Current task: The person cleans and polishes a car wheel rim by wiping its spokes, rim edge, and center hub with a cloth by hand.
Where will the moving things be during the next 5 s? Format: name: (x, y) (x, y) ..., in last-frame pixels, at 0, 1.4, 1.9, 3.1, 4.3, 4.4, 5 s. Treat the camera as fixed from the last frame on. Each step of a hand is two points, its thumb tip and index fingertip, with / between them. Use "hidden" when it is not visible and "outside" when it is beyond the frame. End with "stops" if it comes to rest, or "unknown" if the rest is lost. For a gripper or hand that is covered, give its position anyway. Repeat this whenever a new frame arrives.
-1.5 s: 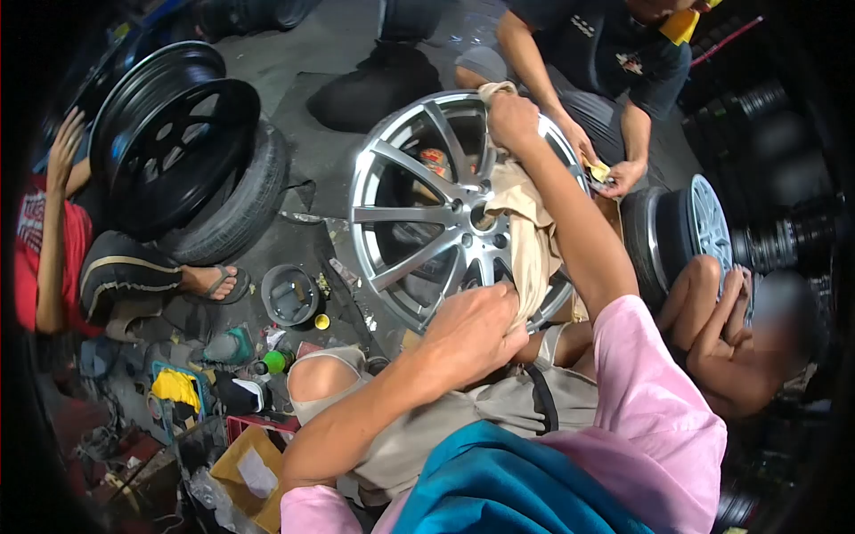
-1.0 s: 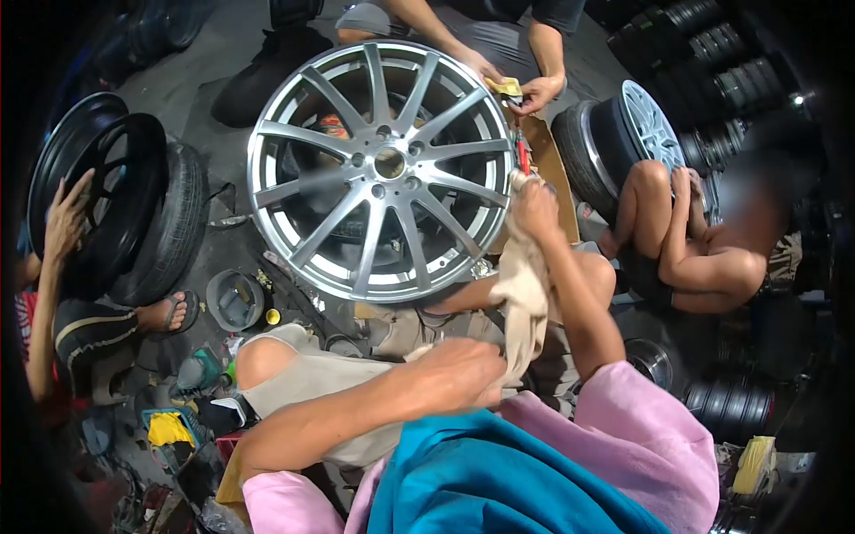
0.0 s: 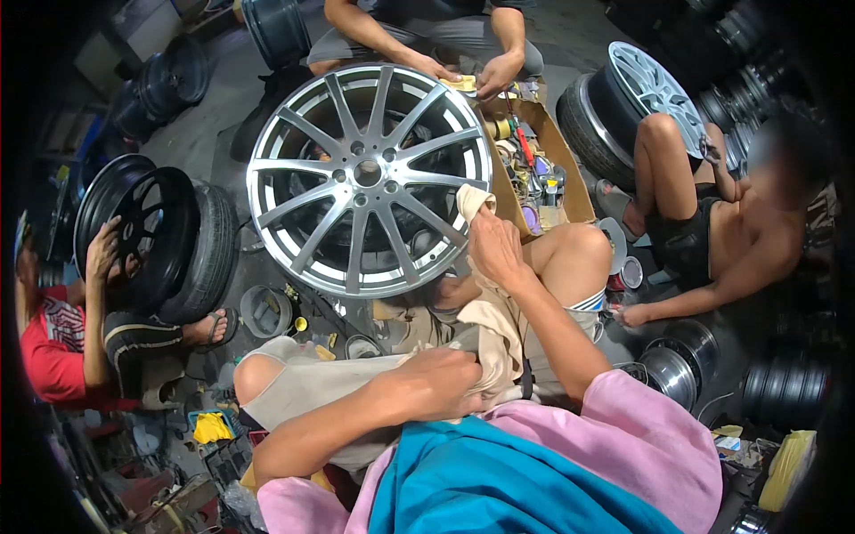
cream polishing cloth: (492, 320) (492, 318) (479, 332) (455, 320) (367, 384) (359, 369) (333, 377)
left hand: (473, 401)/(458, 385) (476, 365)/(466, 349) (464, 354)/(448, 343) (453, 363)/(440, 356) (317, 374)/(297, 357) (333, 379)/(313, 347) (304, 416)/(302, 403)
right hand: (476, 225)/(472, 217) (503, 251)/(499, 231) (448, 253)/(445, 249) (410, 224)/(410, 219) (353, 370)/(344, 371) (345, 350)/(342, 348) (274, 363)/(287, 352)

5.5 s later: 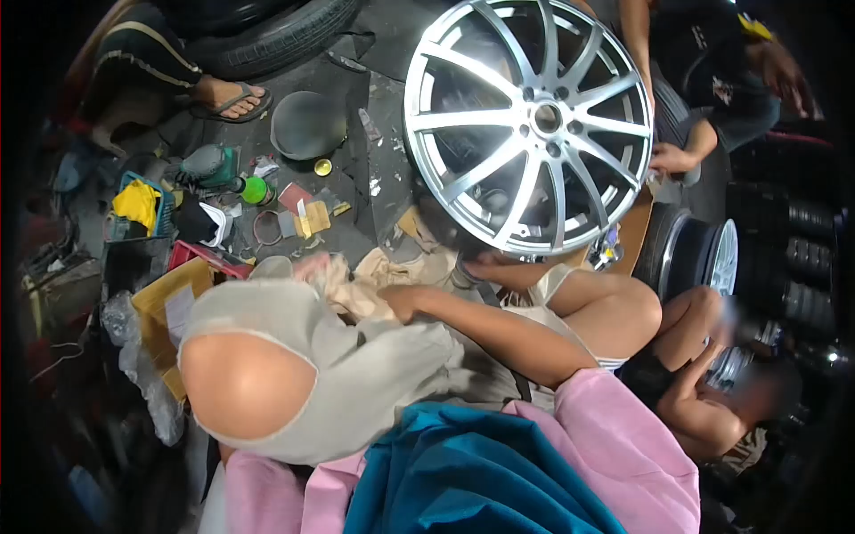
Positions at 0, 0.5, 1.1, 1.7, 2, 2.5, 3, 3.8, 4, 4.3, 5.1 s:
cream polishing cloth: (363, 287) (365, 305) (380, 292) (375, 290) (372, 290) (372, 293) (372, 293) (376, 291) stops
small folded sandpaper strip: hidden hidden hidden (333, 156) (329, 155) (325, 165) (324, 165) (367, 180) (489, 157) (608, 131) (578, 108)
left hand: (330, 259)/(334, 261) (342, 284)/(342, 291) (354, 265)/(351, 277) (354, 256)/(351, 271) (352, 261)/(347, 276) (350, 258)/(347, 272) (356, 252)/(353, 266) (352, 255)/(349, 267) (347, 252)/(343, 263) (349, 251)/(347, 262) (355, 254)/(352, 265)
right hand: (397, 316)/(384, 305) (324, 229)/(330, 229) (311, 213)/(319, 202) (343, 166)/(347, 163) (337, 162)/(340, 158) (333, 170)/(337, 169) (333, 169)/(336, 167) (352, 201)/(348, 202) (459, 189)/(452, 195) (601, 144)/(599, 135) (578, 124)/(583, 112)

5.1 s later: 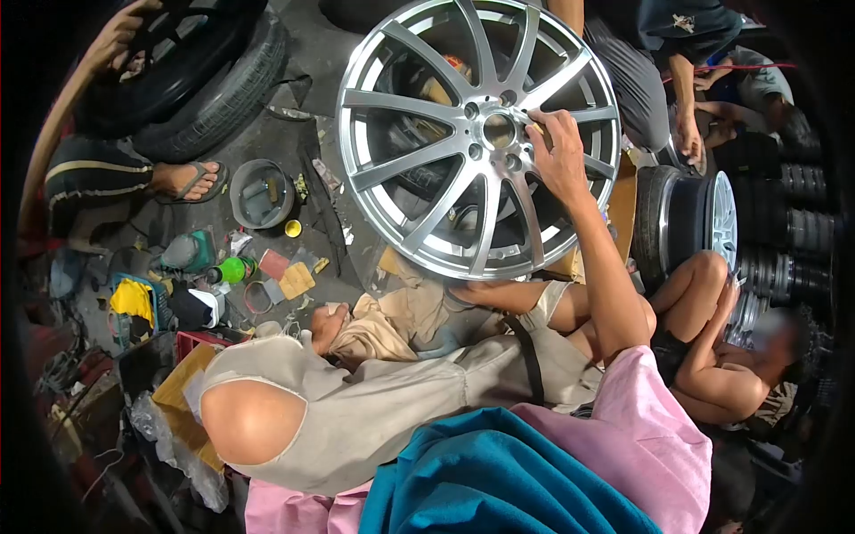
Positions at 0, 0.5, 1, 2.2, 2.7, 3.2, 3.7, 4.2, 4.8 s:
cream polishing cloth: (371, 331) (374, 329) (373, 331) (370, 333) (372, 330) (351, 341) (356, 343) (377, 333) (396, 268)
grey-beige wiping rag: (425, 307) (425, 307) (425, 307) (425, 307) (425, 307) (425, 307) (413, 317) (449, 318) (633, 446)
small folded sandpaper strip: (525, 117) (525, 118) (533, 116) (529, 117) (418, 292) (357, 291) (316, 299) (316, 299) hidden
left hand: (345, 306)/(345, 317) (344, 306)/(344, 316) (345, 306)/(345, 315) (344, 305)/(344, 315) (340, 304)/(340, 312) (319, 328)/(324, 334) (327, 328)/(332, 331) (360, 328)/(354, 335) (489, 390)/(473, 298)
right hand: (532, 131)/(534, 116) (529, 131)/(532, 116) (534, 125)/(535, 116) (533, 126)/(535, 121) (428, 321)/(426, 311) (367, 295)/(367, 286) (412, 306)/(400, 291) (441, 345)/(449, 337) (586, 412)/(571, 379)

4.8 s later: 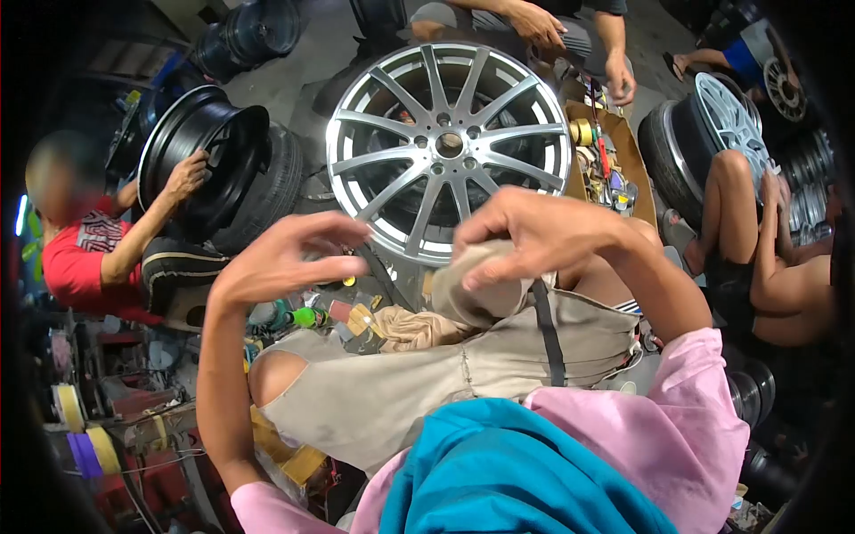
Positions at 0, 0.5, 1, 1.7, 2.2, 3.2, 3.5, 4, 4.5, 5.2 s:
grey-beige wiping rag: (478, 287) (442, 226) (541, 244) (505, 150) (499, 152) (504, 151) (504, 149) (507, 154) (512, 172) (493, 149)
left hand: (359, 270)/(367, 234) (435, 151)/(449, 157) (465, 240)/(463, 235) (472, 267)/(469, 259) (469, 271)/(462, 266) (469, 270)/(464, 261) (474, 271)/(468, 264) (474, 272)/(467, 267) (463, 265)/(458, 260) (471, 273)/(468, 267)
right hand: (477, 292)/(469, 274) (473, 263)/(449, 226) (611, 180)/(577, 161) (473, 142)/(459, 133) (467, 142)/(456, 133) (465, 138)/(457, 129) (464, 135)/(457, 128) (470, 138)/(460, 131) (475, 148)/(475, 145) (453, 138)/(452, 135)

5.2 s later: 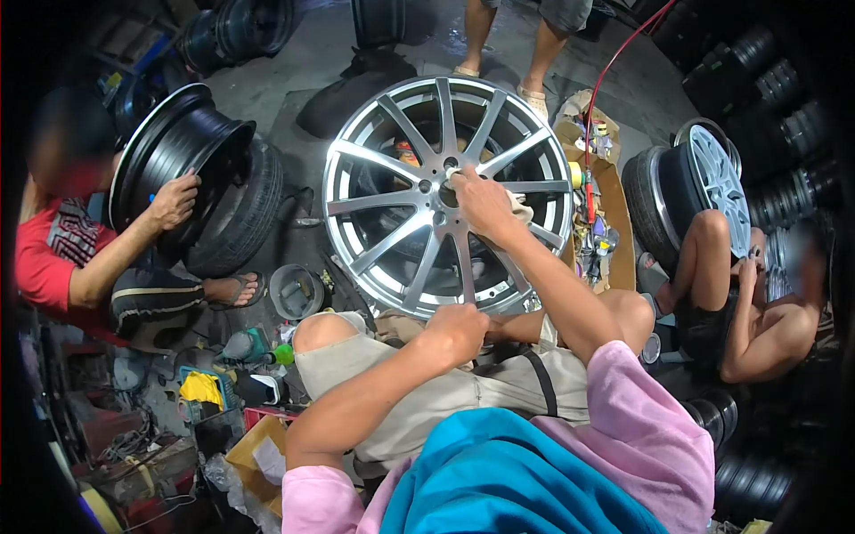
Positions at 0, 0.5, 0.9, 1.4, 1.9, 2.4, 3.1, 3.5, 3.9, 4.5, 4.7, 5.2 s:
grey-beige wiping rag: (502, 207) (500, 218) (502, 230) (514, 262) (512, 326) (496, 344) (528, 295) (532, 295) (525, 287) (534, 325) (543, 314) (568, 272)
left hand: (477, 337)/(472, 330) (475, 330)/(468, 325) (470, 340)/(464, 332) (474, 350)/(467, 341) (476, 353)/(465, 344) (456, 296)/(446, 281) (464, 341)/(453, 328) (467, 339)/(456, 326) (467, 343)/(456, 329) (480, 349)/(469, 334) stops
right hand: (462, 190)/(461, 185) (453, 219)/(447, 210) (463, 232)/(460, 225) (479, 241)/(478, 251) (504, 344)/(495, 324) (497, 355)/(494, 347) (515, 290)/(512, 268) (520, 288)/(519, 270) (518, 281)/(514, 265) (527, 339)/(526, 326) (536, 326)/(536, 311) (572, 258)/(572, 248)

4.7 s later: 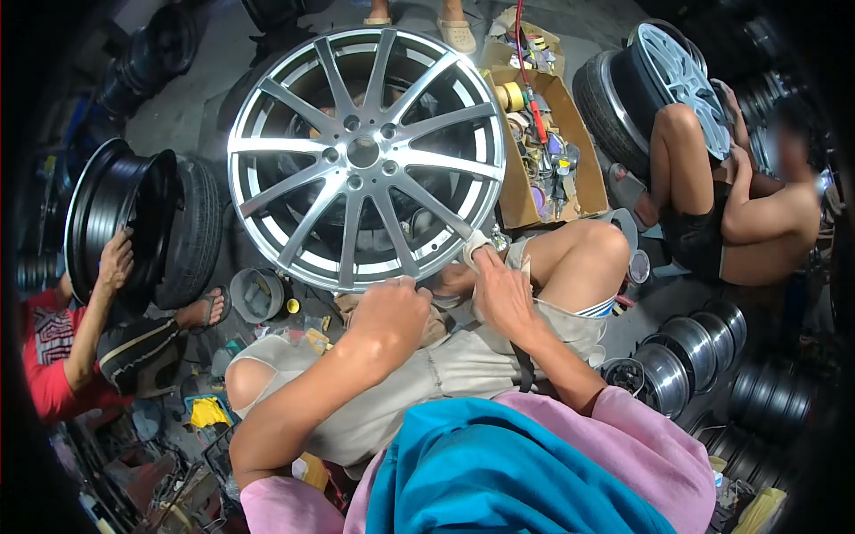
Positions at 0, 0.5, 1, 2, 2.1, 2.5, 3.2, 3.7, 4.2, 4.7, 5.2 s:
grey-beige wiping rag: (489, 260) (508, 206) (509, 185) (343, 95) (322, 105) (266, 200) (435, 288) (426, 318) (421, 298) (421, 292) (411, 283)
silver alloy wheel rim: (363, 152) (357, 154) (350, 158) (314, 172) (310, 174) (306, 187) (312, 196) (358, 158) (361, 146) (346, 136) (348, 124)
left hand: (426, 318)/(413, 303) (417, 321)/(404, 305) (404, 325)/(389, 307) (372, 331)/(369, 316) (371, 335)/(368, 321) (374, 353)/(373, 342) (393, 363)/(388, 352) (307, 284)/(310, 287) (296, 263)/(299, 266) (280, 256)/(290, 249) (272, 245)/(281, 243)
right hand: (484, 275)/(480, 259) (509, 189)/(506, 178) (511, 163)/(507, 146) (295, 55)/(299, 40) (272, 72)/(275, 58) (226, 222)/(223, 217) (413, 329)/(402, 323) (410, 308)/(417, 303) (418, 276)/(410, 272) (419, 272)/(406, 257) (414, 267)/(398, 248)

